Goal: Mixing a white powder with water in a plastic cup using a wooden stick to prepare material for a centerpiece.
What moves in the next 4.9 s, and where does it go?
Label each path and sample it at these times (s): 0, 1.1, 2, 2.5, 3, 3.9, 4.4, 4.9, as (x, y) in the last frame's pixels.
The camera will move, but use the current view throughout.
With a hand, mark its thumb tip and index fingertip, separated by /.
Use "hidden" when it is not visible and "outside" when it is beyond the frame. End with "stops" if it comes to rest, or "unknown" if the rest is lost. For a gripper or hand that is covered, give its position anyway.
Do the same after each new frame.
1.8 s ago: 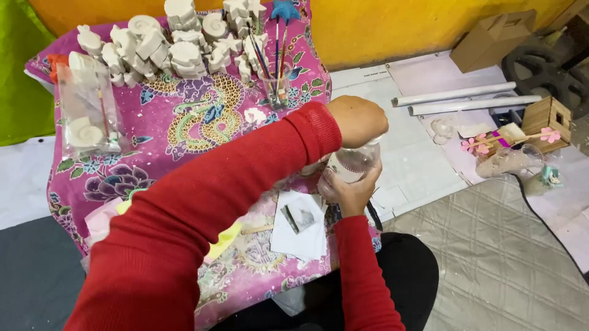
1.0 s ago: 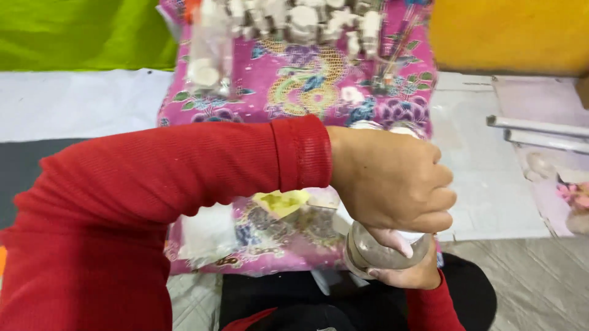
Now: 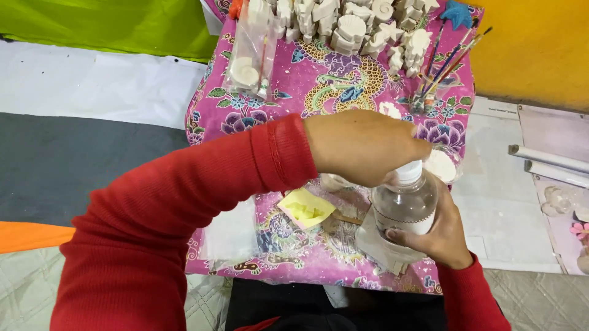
clear plastic water bottle: (401, 213) (407, 218) (408, 215) (404, 211) (407, 213) (405, 212) (408, 209) (387, 245)
white bottle cap: (408, 171) (319, 185) (321, 202) (320, 200) (320, 202) (319, 201) (318, 188) (364, 205)
left hand: (391, 177)/(408, 164) (324, 194)/(323, 176) (324, 213)/(327, 190) (323, 210)/(326, 189) (323, 213)/(326, 189) (323, 211)/(327, 188) (323, 197)/(326, 179) (365, 216)/(367, 190)
right hand: (390, 233)/(420, 169) (402, 243)/(414, 185) (406, 239)/(416, 185) (403, 236)/(412, 180) (406, 237)/(414, 182) (404, 237)/(413, 182) (393, 231)/(419, 169) (373, 271)/(407, 209)

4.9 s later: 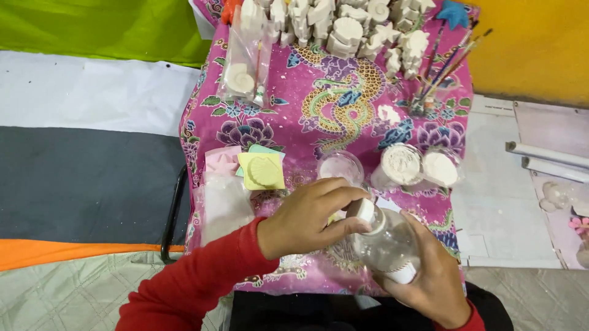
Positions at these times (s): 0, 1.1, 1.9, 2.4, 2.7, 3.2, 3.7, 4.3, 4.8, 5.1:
clear plastic water bottle: (388, 250) (380, 263) (380, 304) (394, 295) outside (491, 316) (491, 201) (482, 194) stops
white bottle cap: (364, 213) (386, 226) (407, 254) (440, 266) outside (564, 301) (542, 189) (534, 174) stops
left hand: (367, 227)/(367, 197) (411, 245)/(367, 223) (446, 279)/(396, 246) (469, 273)/(426, 258) outside/(465, 323) (459, 325)/(487, 221) (323, 193)/(309, 164) (336, 202)/(305, 151) (344, 198)/(303, 141) (351, 195)/(322, 142)
right hand: (375, 277)/(408, 213) (366, 286)/(408, 232) (377, 317)/(399, 252) (416, 245)/(411, 248) (417, 223)/(414, 216) outside/(526, 305) (469, 199)/(560, 203) (460, 191)/(546, 194) (485, 206)/(542, 201) (447, 226)/(449, 228)

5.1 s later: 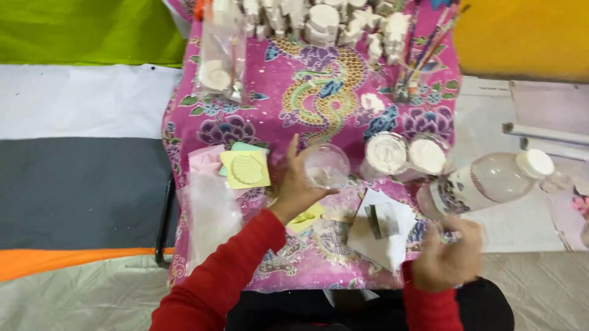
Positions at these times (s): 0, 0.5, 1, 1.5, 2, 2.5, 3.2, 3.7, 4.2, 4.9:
clear plastic mixing cup: (325, 166) (328, 177) (321, 176) (320, 178) (321, 179) (322, 184) (328, 186) (328, 186) (329, 188) (330, 190)
clear plastic stirring spoon: hidden (334, 180) (321, 178) (319, 178) (320, 184) (322, 186) (328, 190) (329, 187) stops
left hand: (341, 192)/(309, 139) (340, 202)/(317, 152) (334, 193)/(311, 156) (334, 194)/(312, 155) (333, 193)/(312, 158) (335, 200)/(320, 160) (336, 199)/(331, 164) (335, 210)/(332, 164) (332, 208)/(331, 168) (329, 218)/(336, 171)
right hand: (439, 219)/(439, 222) (336, 181)/(341, 176) (328, 193)/(323, 185) (334, 187)/(326, 183) (334, 188)/(326, 183) (339, 196)/(328, 191) (336, 194)/(334, 195) (340, 193)/(337, 197) (337, 196)/(338, 201) (344, 190)/(332, 189)

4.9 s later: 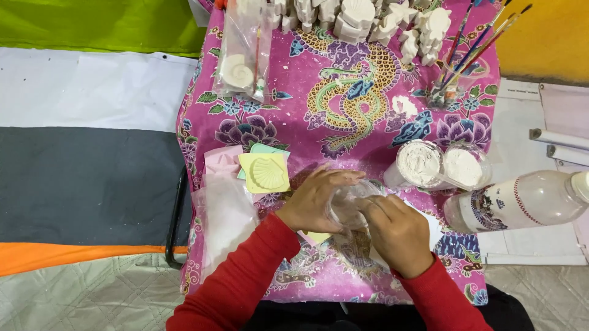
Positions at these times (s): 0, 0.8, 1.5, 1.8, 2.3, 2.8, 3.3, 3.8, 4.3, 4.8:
left hand: (352, 232)/(361, 183) (349, 228)/(357, 184) (354, 229)/(362, 181) (353, 227)/(352, 185) (343, 224)/(349, 180) (345, 231)/(352, 191) (343, 229)/(350, 190) (344, 227)/(350, 187) (343, 227)/(351, 184) (348, 226)/(361, 179)
right hand: (371, 205)/(358, 204) (359, 216)/(357, 215) (360, 218)/(357, 213) (355, 213)/(350, 213) (359, 204)/(361, 210) (366, 206)/(360, 213) (361, 215)/(362, 219) (364, 201)/(363, 211) (363, 205)/(361, 207) (359, 210)/(356, 208)

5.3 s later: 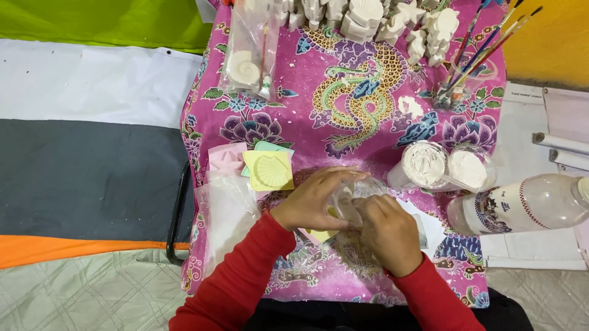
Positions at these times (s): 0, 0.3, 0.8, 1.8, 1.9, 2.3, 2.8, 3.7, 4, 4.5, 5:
clear plastic mixing cup: (358, 202) (358, 200) (360, 202) (359, 202) (357, 200) (359, 204) (361, 202) (344, 175) (345, 174) (346, 174) (348, 178)
clear plastic stirring spoon: (353, 203) (355, 200) (353, 204) (357, 199) (351, 200) (361, 208) (362, 198) (342, 178) (345, 172) (343, 178) (346, 169)
left hand: (353, 225)/(364, 178) (349, 227)/(360, 182) (350, 228)/(362, 187) (347, 228)/(360, 181) (345, 226)/(359, 181) (350, 233)/(365, 184) (350, 231)/(364, 182) (346, 208)/(339, 153) stops
right hand: (369, 210)/(361, 208) (360, 206)/(359, 211) (364, 207)/(366, 212) (373, 211)/(366, 211) (364, 214)/(363, 219) (376, 214)/(377, 222) (370, 201)/(371, 205) (353, 179)/(355, 184) (346, 168)/(349, 173) (353, 178)/(352, 184) (347, 169)/(338, 171)

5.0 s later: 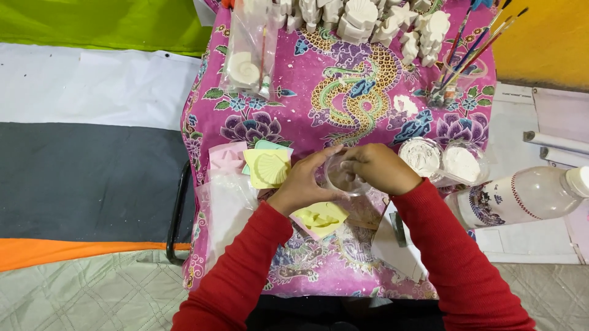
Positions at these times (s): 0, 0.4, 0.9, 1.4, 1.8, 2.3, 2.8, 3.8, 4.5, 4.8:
white bottle cap: (579, 181) (579, 181) (579, 181) (579, 181) (579, 181) (579, 181) (578, 182) (550, 324) (527, 315) (537, 306)
clear plastic mixing cup: (347, 173) (344, 172) (347, 186) (351, 197) (351, 198) (350, 182) (373, 186) (404, 199) stops
clear plastic stirring spoon: (344, 165) (342, 173) (346, 184) (353, 190) (351, 191) (358, 193) hidden hidden hidden hidden
left hand: (347, 204)/(340, 150) (345, 202)/(340, 147) (344, 216)/(352, 158) (345, 223)/(357, 169) (344, 223)/(359, 172) (347, 208)/(349, 156) (365, 215)/(358, 156) (495, 301)/(558, 309) (478, 304)/(544, 301) (492, 296)/(550, 294)
right hand: (345, 166)/(337, 168) (349, 177)/(343, 181) (356, 184)/(350, 189) (362, 194)/(359, 196) (362, 198)/(363, 203) (399, 227)/(420, 242) (476, 195)/(570, 205) unknown

